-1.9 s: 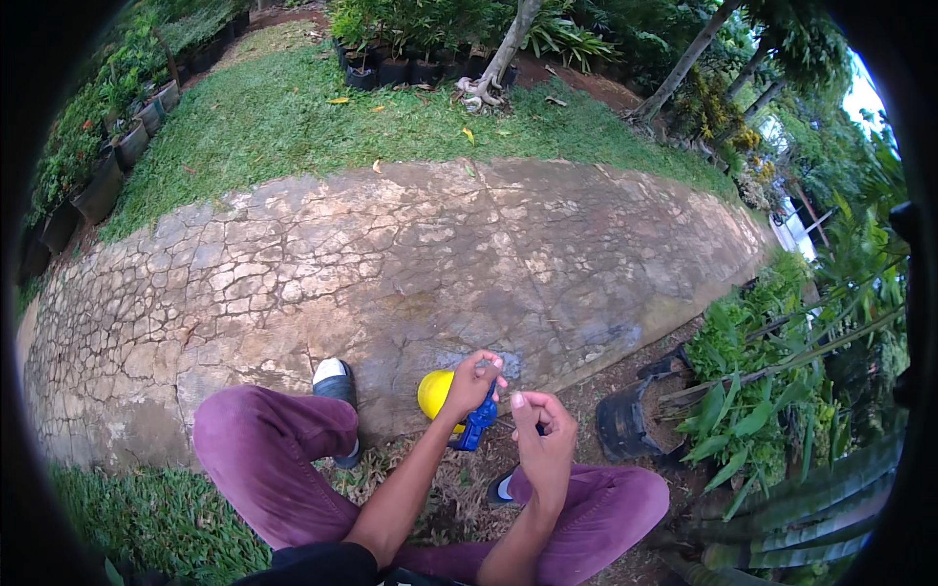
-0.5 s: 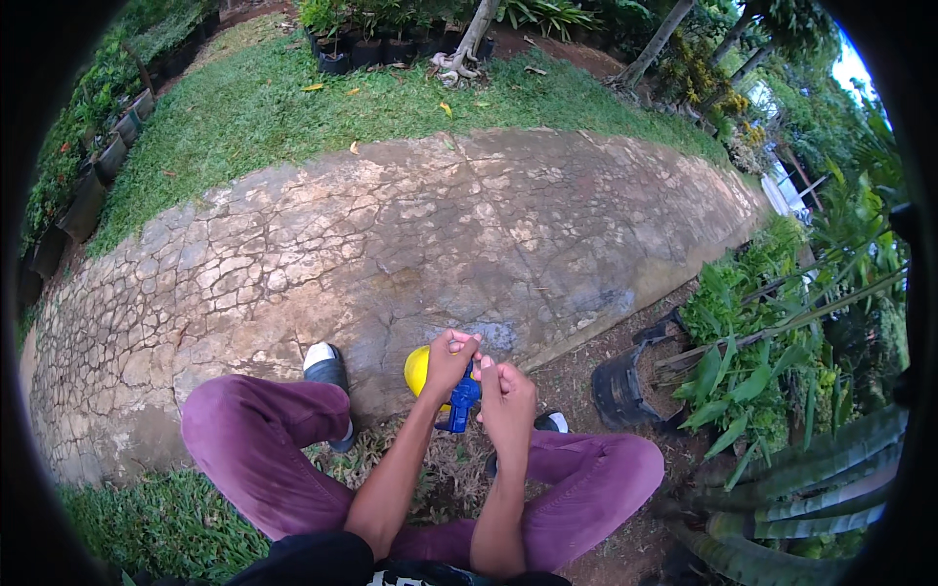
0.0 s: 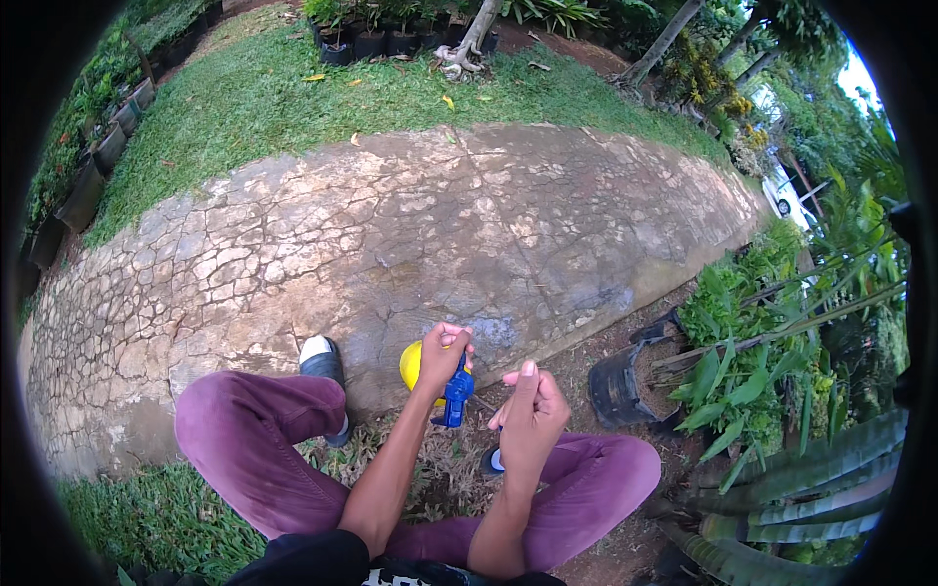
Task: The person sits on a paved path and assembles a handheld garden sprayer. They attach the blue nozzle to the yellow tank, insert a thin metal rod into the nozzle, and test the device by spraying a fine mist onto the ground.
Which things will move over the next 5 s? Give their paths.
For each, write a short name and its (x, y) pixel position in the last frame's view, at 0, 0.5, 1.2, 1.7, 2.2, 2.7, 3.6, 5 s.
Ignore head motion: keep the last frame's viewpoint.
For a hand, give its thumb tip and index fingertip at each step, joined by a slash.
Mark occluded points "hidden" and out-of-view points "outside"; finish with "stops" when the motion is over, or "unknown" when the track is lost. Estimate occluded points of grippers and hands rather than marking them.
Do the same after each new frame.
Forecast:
yellow and blue garden sprayer: (438, 379) (436, 374) (438, 378) (445, 382) (447, 382) (445, 379) (434, 373) (434, 361)
left hand: (471, 329)/(465, 333) (457, 317)/(453, 324) (475, 326)/(470, 334) (489, 336)/(484, 341) (486, 337)/(484, 344) (469, 324)/(469, 334) (440, 311)/(443, 325) (421, 300)/(428, 314)
right hand: (521, 361)/(497, 376) (645, 462)/(633, 419) (478, 349)/(475, 356) (711, 438)/(701, 393) (505, 348)/(497, 357) (643, 404)/(638, 387) (463, 328)/(465, 354) (604, 166)/(606, 198)

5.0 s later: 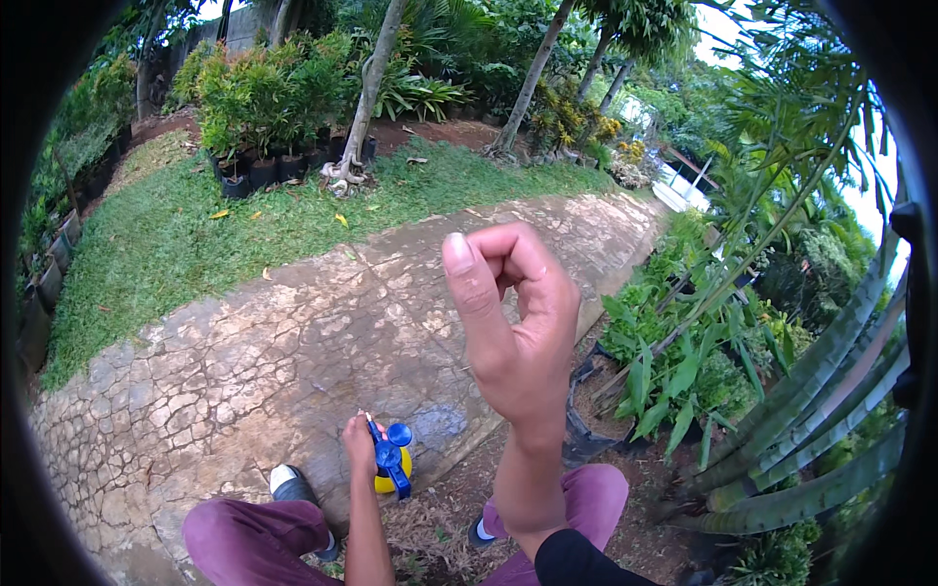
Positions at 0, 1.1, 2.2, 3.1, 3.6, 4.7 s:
yellow and blue garden sprayer: (390, 461) (390, 462) (390, 475) (387, 481) (391, 477) (396, 466)
right hand: (442, 276)/(455, 295) (367, 375)/(391, 386) (362, 429)/(377, 440) (359, 428)/(374, 441) (379, 432)/(390, 439) (401, 416)/(408, 436)

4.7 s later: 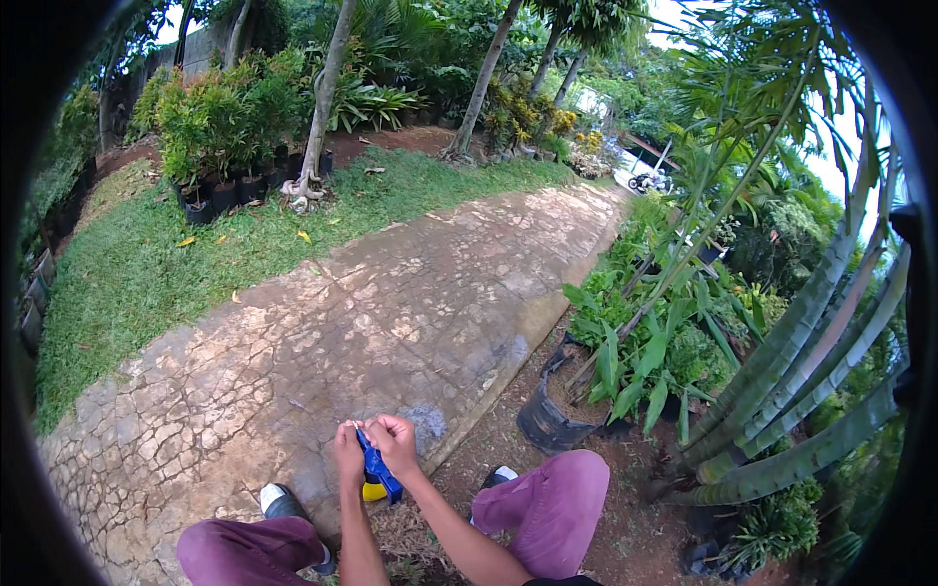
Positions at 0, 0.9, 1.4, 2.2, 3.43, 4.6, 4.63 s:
yellow and blue garden sprayer: (377, 472) (373, 471) (367, 467) (366, 463) (349, 460) (366, 458) (366, 458)
left hand: (349, 423)/(362, 427) (343, 424)/(356, 430) (348, 429)/(355, 432) (351, 421)/(358, 426) (330, 425)/(338, 427) (348, 421)/(351, 423) (351, 420)/(354, 422)
right hand: (374, 421)/(384, 441) (377, 478)/(378, 500) (382, 482)/(380, 502) (380, 474)/(375, 495) (355, 479)/(351, 497) (370, 475)/(365, 493) (371, 474)/(365, 491)

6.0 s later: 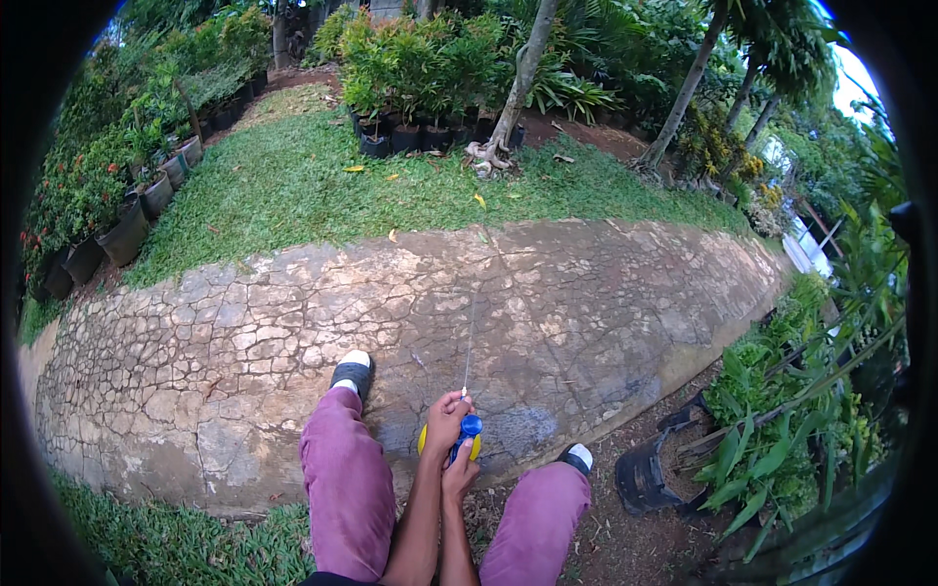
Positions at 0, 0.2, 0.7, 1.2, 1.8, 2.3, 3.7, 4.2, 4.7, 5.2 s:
yellow and blue garden sprayer: (462, 438) (462, 437) (461, 440) (461, 440) (461, 439) (458, 439) (513, 451) (499, 414) (494, 420) (476, 457)
left hand: (469, 399)/(469, 394) (469, 399)/(468, 394) (468, 399)/(468, 397) (466, 399)/(468, 397) (464, 398)/(465, 394) (457, 398)/(459, 393) (561, 336)/(552, 359) (527, 346)/(528, 355) (511, 357)/(518, 352) (495, 397)/(500, 396)
right hand: (470, 440)/(445, 461) (467, 442)/(444, 462) (460, 446)/(442, 459) (461, 446)/(443, 457) (460, 443)/(445, 456) (457, 445)/(443, 458) (568, 401)/(544, 433) (515, 402)/(490, 430) (508, 410)/(483, 446) (493, 446)/(472, 467)

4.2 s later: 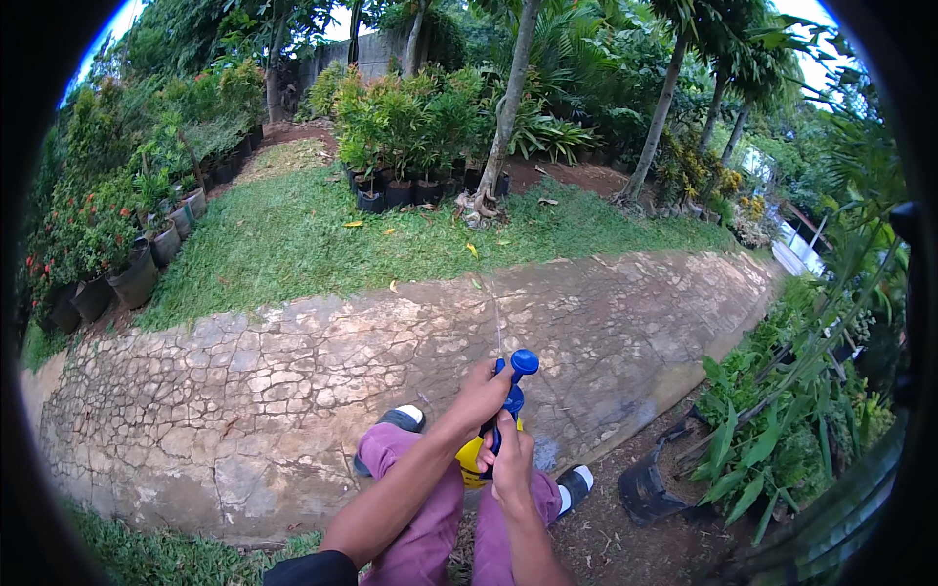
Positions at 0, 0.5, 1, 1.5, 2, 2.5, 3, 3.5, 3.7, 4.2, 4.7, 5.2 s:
yellow and blue garden sprayer: (497, 426) (493, 431) (480, 463) (498, 448) (502, 448) (512, 437) (520, 429) stops
left hand: (516, 368)/(518, 376) (504, 377)/(509, 374) (492, 411)/(497, 411) (495, 417)/(494, 390) (512, 418)/(500, 383) (517, 413)/(506, 374) (518, 401)/(511, 368) (521, 407)/(514, 368) (517, 409)/(510, 369) (517, 405)/(524, 387) (516, 402)/(525, 397) (510, 401)/(518, 397)
right hand: (509, 413)/(490, 439) (504, 420)/(485, 452) (493, 450)/(477, 470) (497, 454)/(480, 477) (498, 464)/(477, 489) (503, 464)/(483, 479) (511, 447)/(492, 471) (513, 455)/(493, 474) (513, 455)/(493, 475) (519, 449)/(498, 473) stops

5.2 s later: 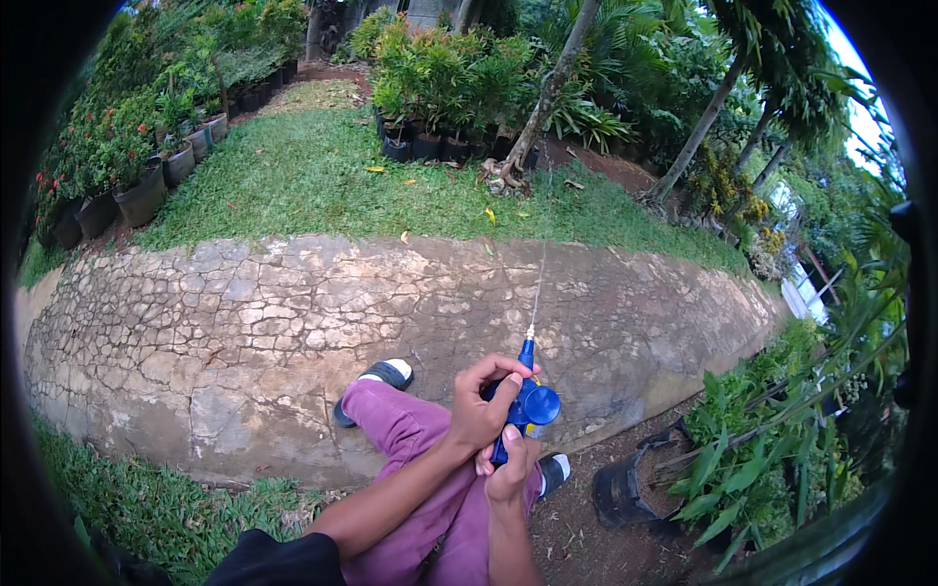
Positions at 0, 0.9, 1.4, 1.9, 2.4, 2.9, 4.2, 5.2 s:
left hand: (516, 374)/(524, 371) (503, 367)/(483, 347) (509, 368)/(492, 353) (506, 378)/(493, 364) (493, 388)/(495, 380) (500, 400)/(505, 388) (494, 388)/(508, 389) (520, 375)/(515, 368)
right hand: (514, 426)/(489, 449) (506, 421)/(485, 447) (510, 423)/(485, 447) (508, 434)/(484, 460) (504, 449)/(481, 471) (508, 453)/(489, 471) (504, 452)/(486, 471) (515, 420)/(488, 445)

